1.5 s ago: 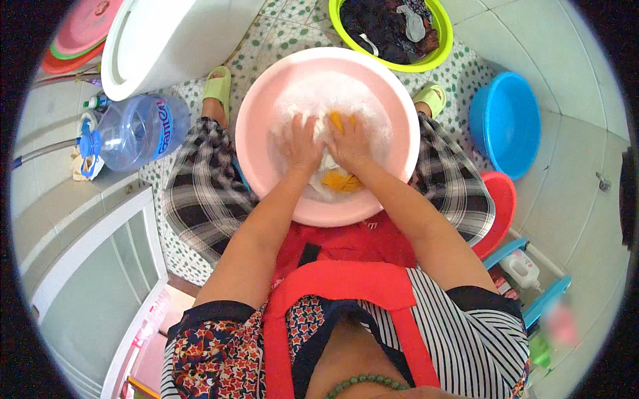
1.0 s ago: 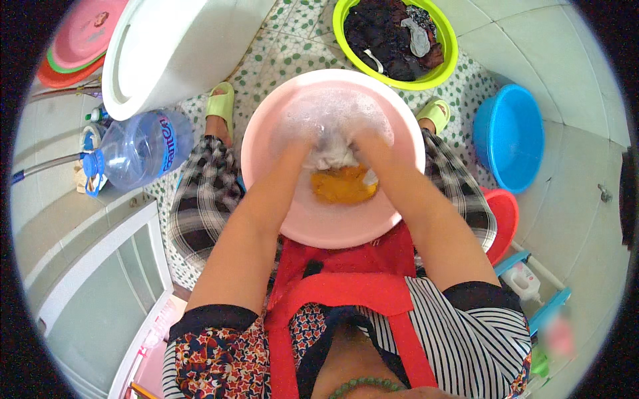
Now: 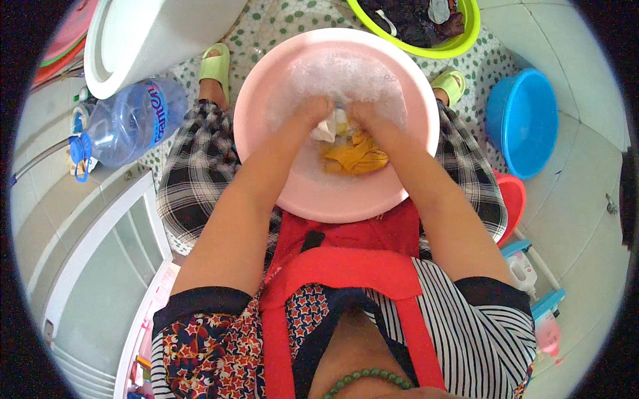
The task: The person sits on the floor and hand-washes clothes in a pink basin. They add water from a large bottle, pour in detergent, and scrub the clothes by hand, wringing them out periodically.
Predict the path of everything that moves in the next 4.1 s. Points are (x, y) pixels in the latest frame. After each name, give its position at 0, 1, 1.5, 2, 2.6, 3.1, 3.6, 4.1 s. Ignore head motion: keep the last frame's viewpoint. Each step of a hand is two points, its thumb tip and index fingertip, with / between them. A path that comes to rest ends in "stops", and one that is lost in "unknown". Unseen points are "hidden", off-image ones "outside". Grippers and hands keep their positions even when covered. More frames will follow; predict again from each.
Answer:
mustard yellow garment: (354, 157) (354, 157) (354, 157) (354, 157) (354, 157) (340, 165) (318, 221) (333, 183)
plain white garment: (323, 128) (323, 106) (322, 121) (308, 105) (301, 96) (295, 89) (298, 101) (298, 101)
left hand: (329, 112)/(326, 108) (327, 116)/(323, 100) (320, 79)/(316, 78) (329, 104)/(321, 93) (326, 92)/(323, 93) (298, 100)/(282, 94) (315, 129)/(336, 125) (298, 133)/(309, 131)
right hand: (346, 107)/(347, 96) (333, 119)/(341, 99) (346, 76)/(351, 77) (335, 104)/(342, 86) (340, 92)/(343, 91) (354, 126)/(365, 118) (299, 172)/(308, 159) (366, 112)/(375, 96)

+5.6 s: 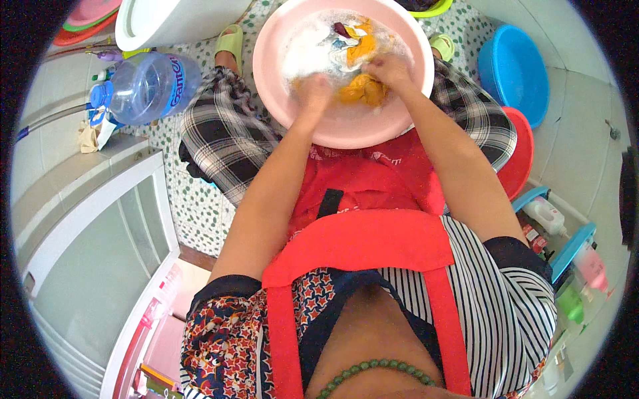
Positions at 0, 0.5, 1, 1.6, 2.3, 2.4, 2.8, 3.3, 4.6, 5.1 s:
mustard yellow garment: (354, 92) (311, 99) (338, 92) (345, 103) (336, 102) (343, 97) (349, 97) (342, 98) (352, 107) (352, 107)
white printed shirt with yellow trim: (352, 42) (352, 42) (352, 42) (352, 42) (352, 42) (352, 42) (352, 42) (352, 42) (367, 31) (372, 40)
left hand: (331, 92)/(327, 83) (316, 81)/(332, 82) (320, 81)/(325, 80) (329, 79)/(340, 86) (321, 76)/(321, 75) (321, 75)/(310, 69) (333, 98)/(331, 85) (322, 79)/(335, 87) (345, 77)/(335, 55) (318, 48)/(317, 39)
right hand: (365, 75)/(374, 72) (299, 111)/(303, 97) (362, 75)/(374, 67) (345, 92)/(347, 80) (349, 86)/(355, 76) (368, 91)/(370, 83) (359, 82)/(356, 77) (338, 94)/(341, 82) (377, 7)/(377, 4) outside

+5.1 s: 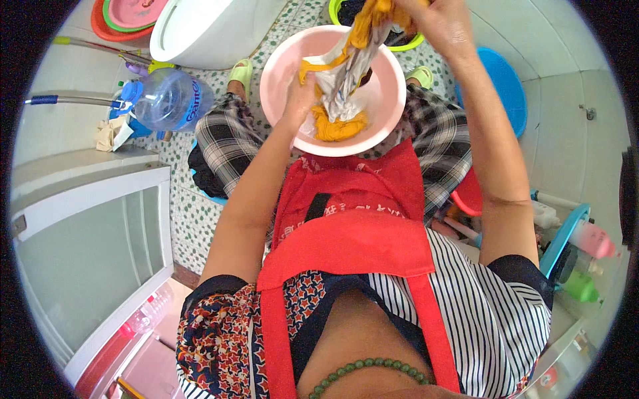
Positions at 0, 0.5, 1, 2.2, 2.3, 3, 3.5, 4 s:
white printed shirt with yellow trim: (351, 60) (337, 57) (347, 21) (330, 83) (327, 89) (342, 89) (331, 113) (343, 86)
left hand: (314, 74)/(314, 68) (302, 2)/(304, 0) outside (296, 29)/(301, 42) (309, 40)/(313, 54) (316, 54)/(314, 51) (331, 103)/(330, 96) (327, 70)/(326, 69)
right hand: outside (397, 55)/(399, 52) (428, 24)/(416, 17) (386, 71)/(393, 64) (362, 74)/(370, 57) (377, 69)/(377, 71) (345, 102)/(347, 99) (361, 75)/(364, 70)

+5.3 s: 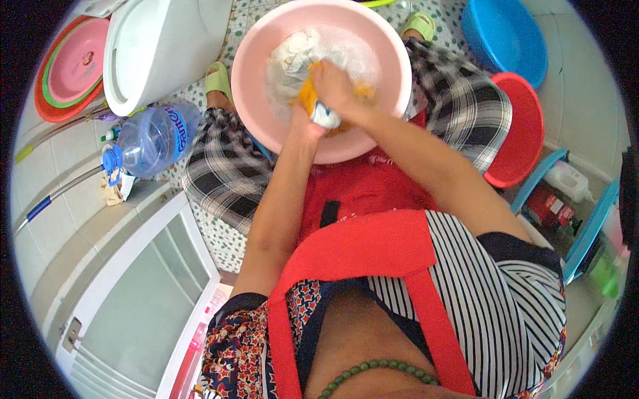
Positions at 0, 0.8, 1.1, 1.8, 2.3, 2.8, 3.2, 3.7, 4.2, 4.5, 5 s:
white printed shirt with yellow trim: (318, 103) (318, 86) (326, 90) (303, 92) (313, 99) (319, 87) (317, 77) (322, 98) (317, 96) (310, 91) (319, 95)
left hand: (309, 87)/(322, 79) (333, 96)/(328, 75) (328, 96)/(327, 74) (302, 77)/(313, 73) (301, 77)/(317, 74) (316, 81)/(304, 85) (296, 70)/(311, 72) (312, 80)/(327, 76) (300, 79)/(315, 75) (285, 82)/(310, 79) (308, 86)/(321, 76)
right hand: (310, 76)/(316, 79) (342, 73)/(339, 58) (346, 81)/(344, 70) (289, 111)/(293, 97) (308, 83)/(314, 76) (339, 71)/(344, 64) (333, 63)/(337, 62) (320, 70)/(332, 70) (322, 81)/(322, 71) (304, 110)/(302, 93) (316, 76)/(326, 74)

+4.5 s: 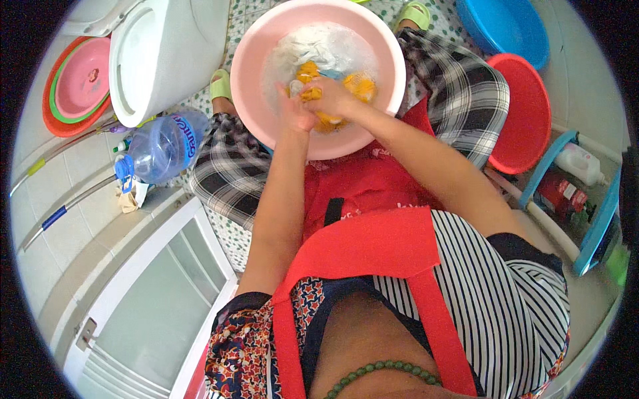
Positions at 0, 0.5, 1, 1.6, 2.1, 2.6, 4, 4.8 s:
white printed shirt with yellow trim: (312, 89) (320, 92) (314, 89) (326, 85) (305, 99) (314, 89) (332, 97) (317, 101)
left hand: (286, 81)/(310, 77) (309, 83)/(321, 73) (292, 83)/(300, 76) (322, 76)/(306, 75) (294, 77)/(313, 71) (305, 75)/(319, 68) (299, 85)/(284, 87) (288, 77)/(307, 77)
right hand: (305, 107)/(302, 90) (315, 73)/(325, 70) (319, 66)/(330, 61) (342, 71)/(349, 66) (293, 108)/(298, 96) (303, 91)/(311, 77) (336, 61)/(343, 49) (302, 106)/(300, 94)

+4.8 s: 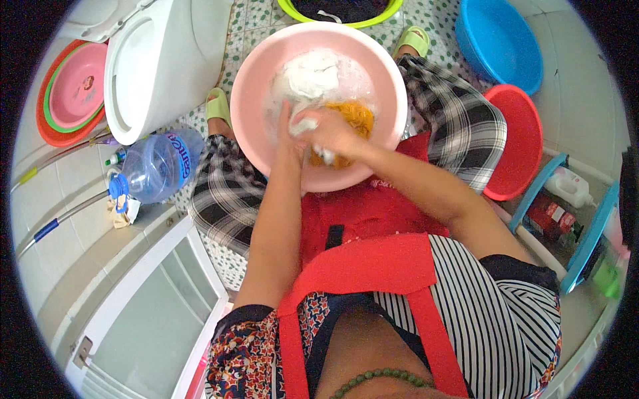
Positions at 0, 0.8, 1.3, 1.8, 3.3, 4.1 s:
white printed shirt with yellow trim: (316, 132) (333, 125) (347, 140) (334, 133) stops
plain white garment: (312, 76) (312, 76) (300, 91) (278, 102) (299, 81) (314, 98)
left hand: (287, 105)/(304, 104) (331, 127)/(307, 112) (332, 146)/(328, 133) (278, 95)/(291, 90) (248, 105)/(239, 92) (319, 124)/(309, 114)
right hand: (301, 138)/(299, 124) (340, 118)/(330, 100) (320, 94)/(321, 74) (262, 125)/(268, 108) (360, 70)/(370, 63) (328, 100)/(327, 90)

